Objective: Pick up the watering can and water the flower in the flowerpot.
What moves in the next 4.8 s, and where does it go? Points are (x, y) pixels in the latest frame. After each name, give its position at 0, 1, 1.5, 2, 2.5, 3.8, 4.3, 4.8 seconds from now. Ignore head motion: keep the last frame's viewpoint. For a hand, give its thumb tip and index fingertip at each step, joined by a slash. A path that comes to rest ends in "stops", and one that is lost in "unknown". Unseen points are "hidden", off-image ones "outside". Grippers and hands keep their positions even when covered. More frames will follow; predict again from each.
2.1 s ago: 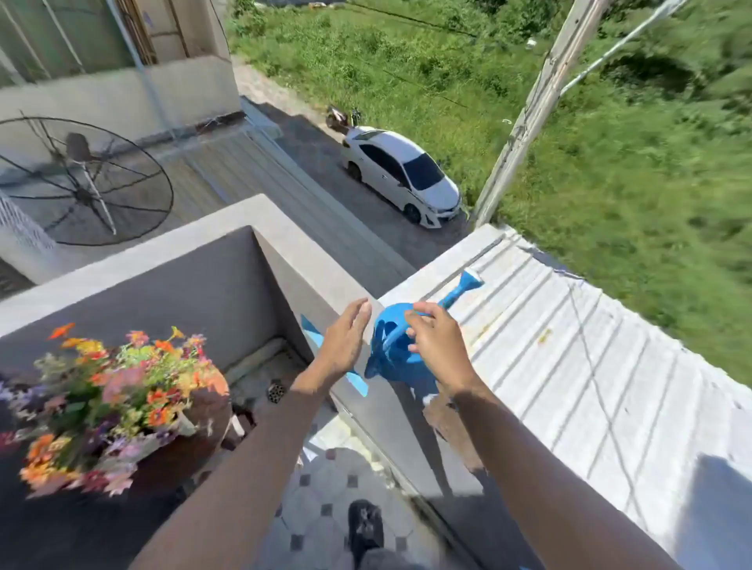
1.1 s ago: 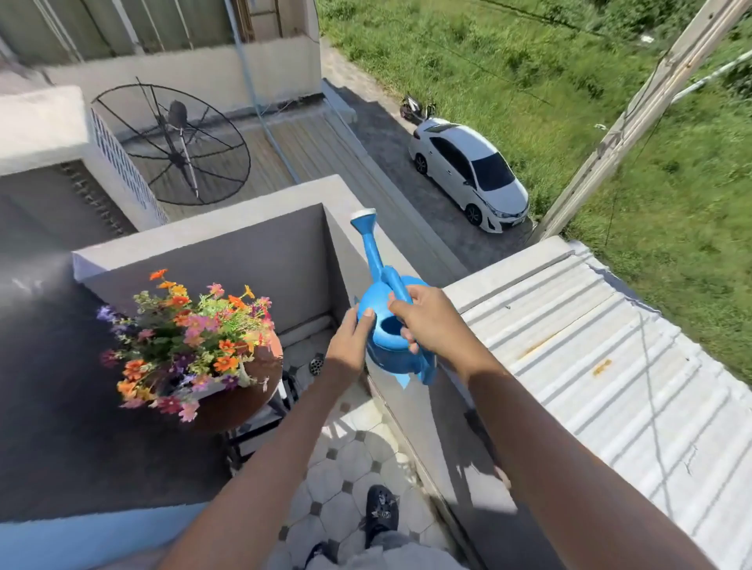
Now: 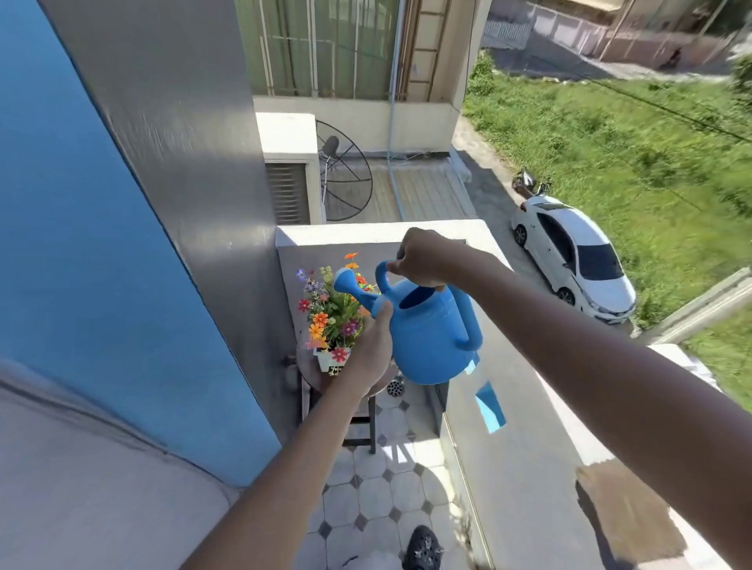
blue watering can: (428, 331) (470, 340) (429, 348) (431, 372) (472, 374) (474, 317) (431, 289) (419, 309)
left hand: (390, 299)/(408, 307) (440, 295)/(444, 316) (391, 303)/(411, 315) (392, 321)/(398, 341) (431, 324)/(431, 336) (442, 272)/(448, 294) (394, 251)/(413, 269) (376, 270)/(394, 288)
right hand: (388, 261)/(407, 266) (448, 269)/(459, 269) (399, 271)/(412, 279) (389, 288)/(414, 297) (431, 288)/(454, 300) (436, 243)/(459, 252) (393, 226)/(412, 231) (373, 244)/(393, 244)

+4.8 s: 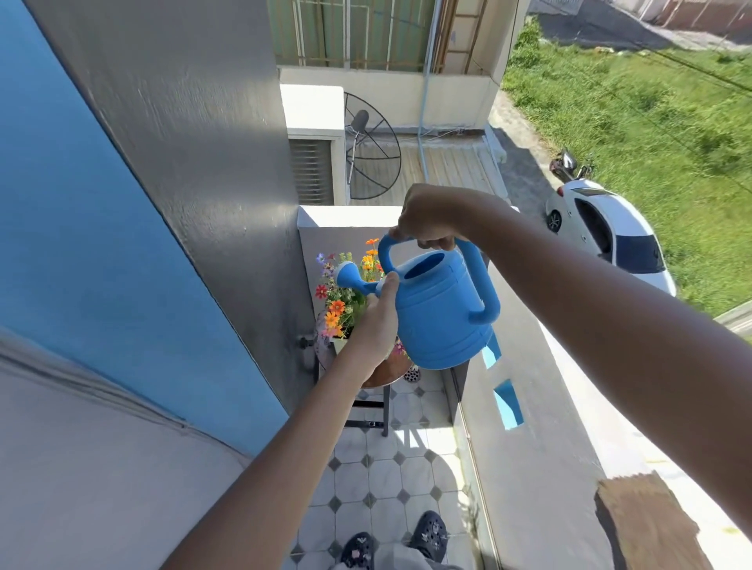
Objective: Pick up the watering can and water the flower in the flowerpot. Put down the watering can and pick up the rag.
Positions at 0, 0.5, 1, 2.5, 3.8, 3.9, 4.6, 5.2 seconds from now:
blue watering can: (439, 310) (453, 351) (484, 359) (466, 317) (597, 396) (609, 401) (615, 395) (618, 396)
left hand: (395, 265)/(413, 283) (405, 308)/(409, 324) (440, 318)/(442, 327) (433, 261)/(440, 288) (590, 379)/(576, 373) (603, 383)/(592, 378) (616, 362)/(614, 365) (640, 348)/(631, 348)
right hand: (394, 235)/(415, 237) (402, 275)/(422, 280) (436, 276)/(459, 286) (439, 229)/(461, 239) (637, 369)/(621, 382) (653, 371)/(638, 381) (650, 374)/(642, 374) (679, 401)/(674, 396)

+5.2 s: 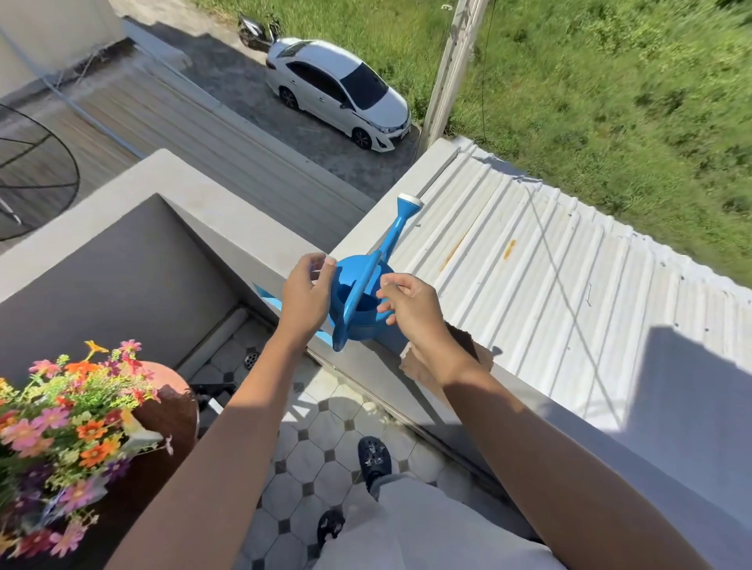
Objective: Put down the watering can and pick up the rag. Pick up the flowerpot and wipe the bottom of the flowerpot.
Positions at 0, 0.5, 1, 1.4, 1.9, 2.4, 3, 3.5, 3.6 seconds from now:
brown rag: (452, 358) (445, 362) (441, 380) (338, 402) (233, 458) (228, 415) (180, 404) (138, 371) (86, 389)
white flowerpot with colorful flowers: (65, 447) (65, 447) (65, 447) (65, 447) (65, 447) (75, 441) (53, 430) outside outside
left hand: (330, 258)/(330, 256) (437, 353)/(422, 343) (441, 380)/(430, 385) (313, 425)/(322, 417) (160, 498)/(178, 472) (106, 478)/(118, 461) (59, 500)/(53, 485) outside outside
right hand: (387, 281)/(381, 279) (471, 370)/(471, 361) (454, 394)/(470, 381) (346, 419)/(356, 380) (228, 471)/(231, 465) (206, 409)/(207, 418) (151, 396)/(153, 394) (115, 396)/(101, 392) (33, 380)/(18, 389)

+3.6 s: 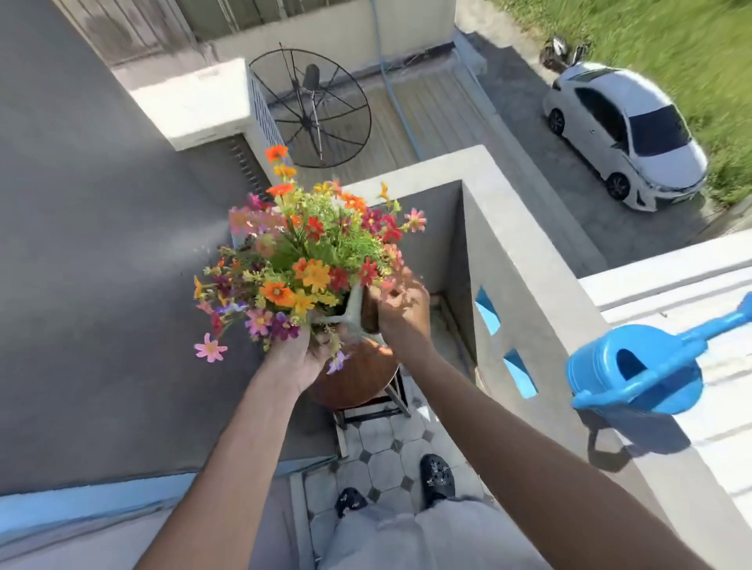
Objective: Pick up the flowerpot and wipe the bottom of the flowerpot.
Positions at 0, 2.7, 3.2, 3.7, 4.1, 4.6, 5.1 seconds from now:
brown rag: (376, 308) (351, 244) (372, 266) (401, 259) (397, 285) (374, 308) (360, 261)
white flowerpot with colorful flowers: (308, 266) (255, 232) (278, 231) (281, 235) (314, 240) (300, 242) (255, 227)
left hand: (305, 317)/(318, 316) (281, 294)/(287, 296) (258, 296)/(286, 303) (234, 287)/(254, 305) (257, 304)/(277, 324) (332, 282)/(347, 318) (306, 289)/(319, 308)
right hand: (375, 288)/(373, 291) (348, 256)/(345, 242) (397, 248)/(399, 222) (358, 225)/(374, 240) (385, 236)/(397, 256) (368, 268)/(383, 280) (349, 244)/(353, 214)

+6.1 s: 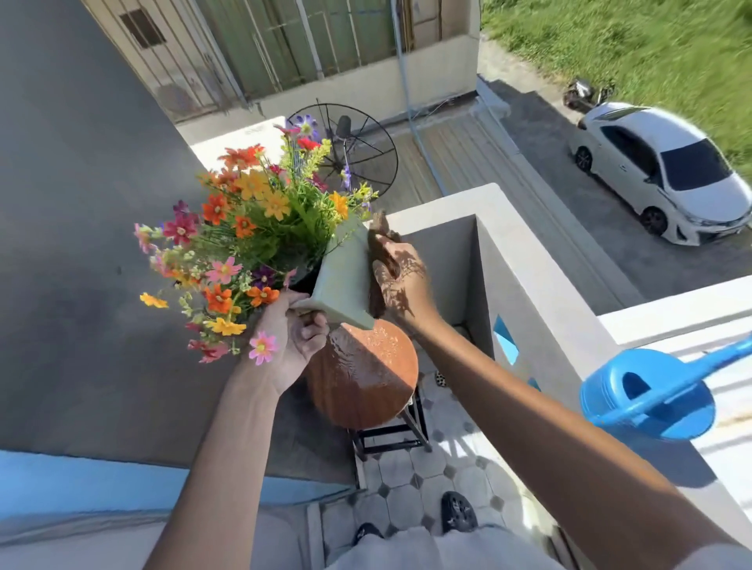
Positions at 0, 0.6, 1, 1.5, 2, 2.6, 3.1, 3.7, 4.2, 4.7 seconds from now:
brown rag: (380, 259) (377, 253) (357, 291) (384, 253) (403, 283) (399, 302) (368, 332) (348, 275) (341, 299) (346, 278)
white flowerpot with colorful flowers: (273, 247) (283, 245) (271, 233) (273, 240) (297, 249) (327, 247) (304, 256) (262, 249) (262, 242) (241, 264)
left hand: (309, 296)/(314, 304) (322, 304)/(332, 315) (310, 290)/(319, 296) (286, 312)/(285, 312) (269, 306)/(278, 304) (285, 318)/(294, 316) (338, 322)/(355, 318) (304, 319)/(314, 317) (289, 317)/(301, 310) (282, 333)/(288, 328)
right hand: (379, 266)/(376, 246) (380, 226)/(372, 229) (352, 310)/(347, 279) (387, 229)/(389, 217) (385, 256)/(393, 257) (391, 264)/(404, 266) (353, 283)/(372, 301) (343, 263)/(338, 239) (340, 315)/(330, 291) (335, 272)/(347, 248)

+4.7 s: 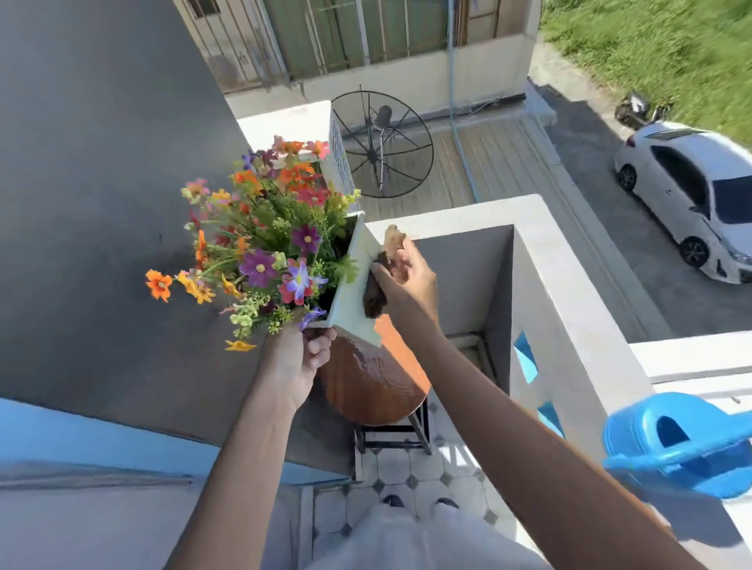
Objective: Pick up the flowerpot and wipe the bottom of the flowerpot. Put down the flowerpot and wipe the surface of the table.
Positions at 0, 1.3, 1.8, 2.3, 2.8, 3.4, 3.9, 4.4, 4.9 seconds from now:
brown rag: (381, 276) (371, 321) (333, 385) (395, 321) (321, 358) (344, 352) (338, 393) (381, 357) (420, 356)
white flowerpot with colorful flowers: (280, 249) (309, 235) (300, 246) (301, 244) (299, 245) (301, 249) (310, 262) stops
left hand: (310, 324)/(318, 320) (318, 284)/(332, 277) (312, 287)/(326, 279) (311, 283)/(327, 274) (311, 283)/(325, 273) (313, 285)/(326, 278) (322, 299)/(336, 291) (321, 307)/(335, 301) (320, 304)/(337, 295)
right hand: (370, 269)/(385, 246) (367, 326)/(362, 315) (352, 402)/(337, 390) (403, 330)/(399, 324) (339, 368)/(324, 359) (357, 367)/(345, 354) (351, 421)/(336, 405) (382, 383)/(373, 366) (427, 377)/(425, 366)

